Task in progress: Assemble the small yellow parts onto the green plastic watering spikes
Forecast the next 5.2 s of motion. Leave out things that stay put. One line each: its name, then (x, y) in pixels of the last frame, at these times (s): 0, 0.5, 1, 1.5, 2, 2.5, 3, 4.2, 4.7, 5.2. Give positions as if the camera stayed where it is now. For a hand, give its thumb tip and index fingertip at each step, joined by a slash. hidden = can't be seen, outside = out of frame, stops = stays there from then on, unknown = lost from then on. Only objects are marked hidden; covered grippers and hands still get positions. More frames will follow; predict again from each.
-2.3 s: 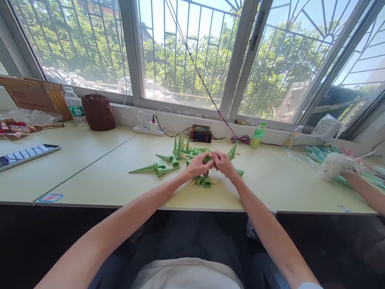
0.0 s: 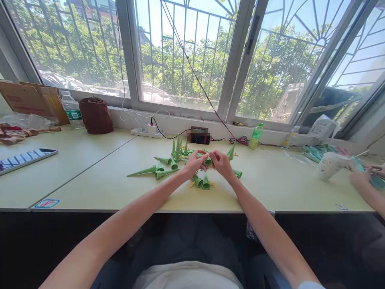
left hand: (211, 153)/(206, 154) (213, 161)/(209, 152) (212, 159)/(209, 155) (211, 153)/(207, 154) (211, 152)/(209, 158) (212, 158)/(208, 155) (213, 155)/(209, 155) (209, 150)/(208, 159) stops

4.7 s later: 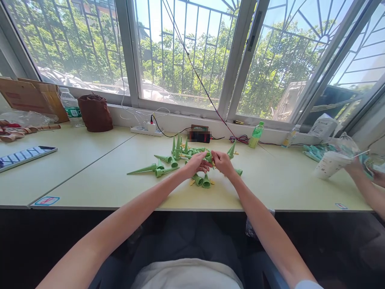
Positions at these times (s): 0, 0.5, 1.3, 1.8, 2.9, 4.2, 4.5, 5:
left hand: (209, 150)/(209, 157) (209, 151)/(207, 155) (207, 152)/(206, 154) (214, 160)/(211, 153) (208, 148)/(207, 151) (209, 148)/(208, 153) (208, 148)/(208, 155) (215, 155)/(210, 149)
right hand: (211, 151)/(215, 161) (211, 151)/(214, 161) (209, 153)/(213, 162) (212, 149)/(216, 161) (218, 147)/(217, 158) (216, 147)/(217, 159) stops

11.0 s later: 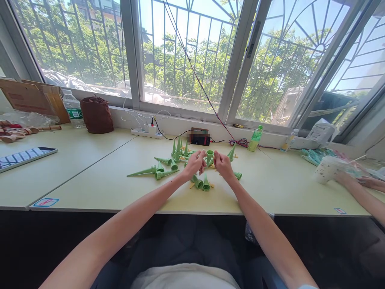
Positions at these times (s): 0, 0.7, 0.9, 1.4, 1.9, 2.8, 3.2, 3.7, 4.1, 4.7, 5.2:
left hand: (207, 150)/(207, 157) (208, 151)/(208, 157) (213, 157)/(212, 155) (213, 163)/(213, 155) (212, 162)/(212, 159) (214, 161)/(211, 156) (208, 150)/(209, 159) (208, 151)/(210, 160) (214, 162)/(211, 152) (212, 162)/(211, 158) (210, 152)/(207, 156)

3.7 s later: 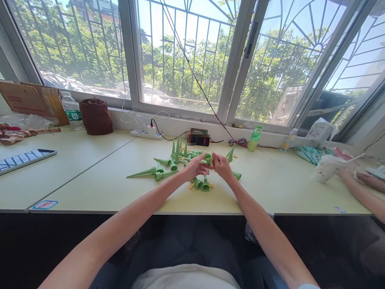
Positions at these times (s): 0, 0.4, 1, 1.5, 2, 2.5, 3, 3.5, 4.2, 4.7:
left hand: (208, 151)/(210, 161) (213, 162)/(210, 153) (211, 162)/(210, 158) (209, 153)/(207, 157) (214, 161)/(209, 157) (208, 152)/(208, 156) (207, 153)/(209, 161) (213, 163)/(212, 152) (211, 167)/(214, 153) (211, 162)/(215, 158)

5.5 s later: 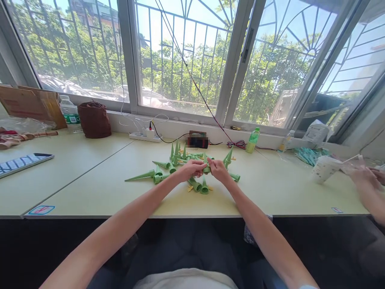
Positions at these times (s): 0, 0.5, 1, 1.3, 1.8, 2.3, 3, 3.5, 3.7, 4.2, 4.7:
left hand: (209, 164)/(206, 170) (211, 166)/(205, 172) (209, 164)/(209, 167) (203, 169)/(210, 162) (204, 170)/(210, 167) (207, 162)/(207, 164) (208, 164)/(207, 165) (207, 168)/(203, 169) (206, 168)/(203, 169) (205, 167)/(203, 166) (208, 164)/(204, 163)
right hand: (207, 158)/(214, 170) (207, 158)/(214, 169) (204, 161)/(213, 169) (202, 164)/(212, 170) (201, 165)/(211, 172) (205, 160)/(212, 169) (210, 157)/(212, 167) (214, 155)/(214, 165) (214, 157)/(214, 163) (217, 163)/(214, 164) (220, 165)/(216, 164)

